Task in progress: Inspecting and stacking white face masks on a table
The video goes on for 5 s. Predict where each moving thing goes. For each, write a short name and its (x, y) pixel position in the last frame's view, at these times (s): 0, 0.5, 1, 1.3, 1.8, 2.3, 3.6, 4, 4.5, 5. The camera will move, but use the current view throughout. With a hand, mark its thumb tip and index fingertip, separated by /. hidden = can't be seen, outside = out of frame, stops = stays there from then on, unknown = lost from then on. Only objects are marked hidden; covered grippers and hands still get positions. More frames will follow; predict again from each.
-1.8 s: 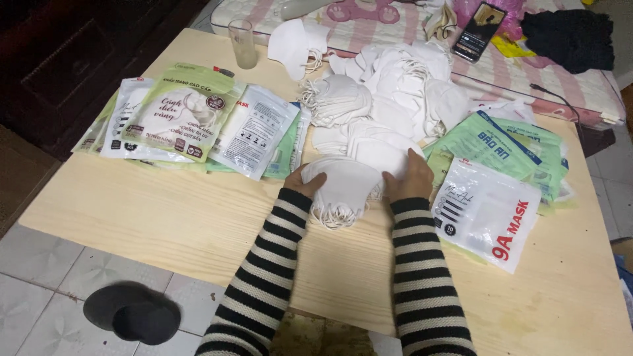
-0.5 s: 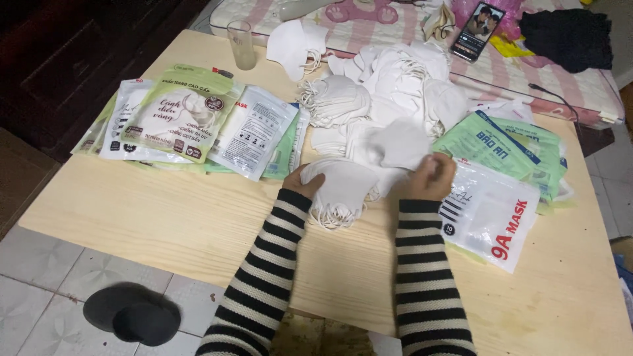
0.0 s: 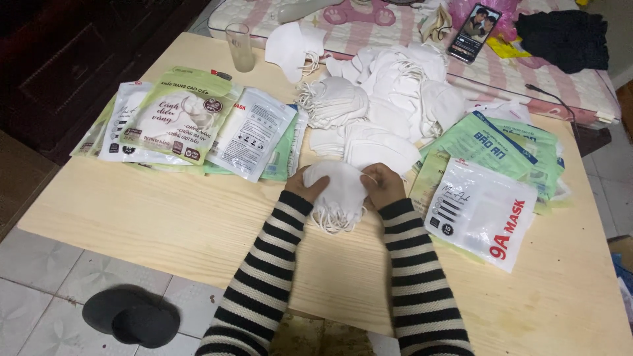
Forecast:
stack of white face masks: (335, 195) (335, 191) (344, 189) (341, 194) (338, 192) (341, 200) (350, 206) (343, 195) (328, 210) (328, 212)
left hand: (327, 175)/(321, 171) (322, 173)/(299, 152) (311, 165)/(324, 161) (305, 162)/(325, 159) (309, 166)/(324, 167) (297, 162)/(302, 180) (344, 197)/(345, 182) (323, 178)/(317, 159) (315, 164)/(320, 177) (319, 167)/(333, 185)
right hand: (362, 177)/(363, 172) (357, 208)/(353, 171) (335, 219)/(355, 184) (340, 220)/(355, 184) (337, 209)/(346, 192) (346, 208)/(352, 188) (354, 208)/(365, 191) (344, 202)/(356, 189) (339, 214)/(338, 203) (339, 217)/(339, 204)

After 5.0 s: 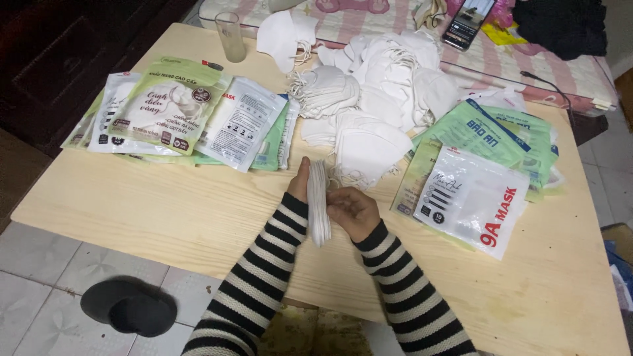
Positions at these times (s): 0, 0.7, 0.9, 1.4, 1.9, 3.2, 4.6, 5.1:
stack of white face masks: (318, 202) (319, 210) (320, 215) (322, 209) (323, 207) stops
left hand: (309, 157)/(325, 175) (317, 162)/(328, 180) (324, 165)/(328, 179) (312, 160)/(323, 171) (317, 161)/(323, 174) stops
right hand: (329, 207)/(330, 194) (343, 198)/(344, 171) (342, 198)/(336, 180) (342, 198)/(332, 196) (335, 210)/(335, 194) (339, 199)/(334, 185) (338, 198)/(339, 180) (333, 202)/(335, 181)

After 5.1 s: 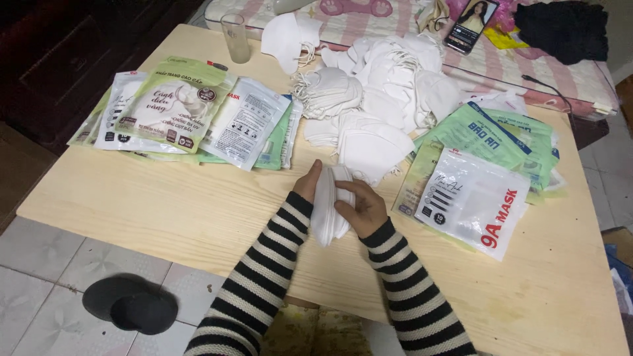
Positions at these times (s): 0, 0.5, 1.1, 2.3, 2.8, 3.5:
stack of white face masks: (329, 204) (330, 203) (331, 203) (330, 203) (344, 198) (347, 179)
left hand: (323, 158)/(323, 172) (323, 156)/(323, 173) (320, 157)/(322, 174) (322, 157)/(324, 172) (322, 165)/(316, 158) (343, 200)/(336, 184)
right hand: (336, 202)/(338, 181) (344, 194)/(342, 173) (342, 195)/(345, 171) (339, 197)/(337, 180) (359, 193)/(374, 162) (349, 202)/(373, 160)

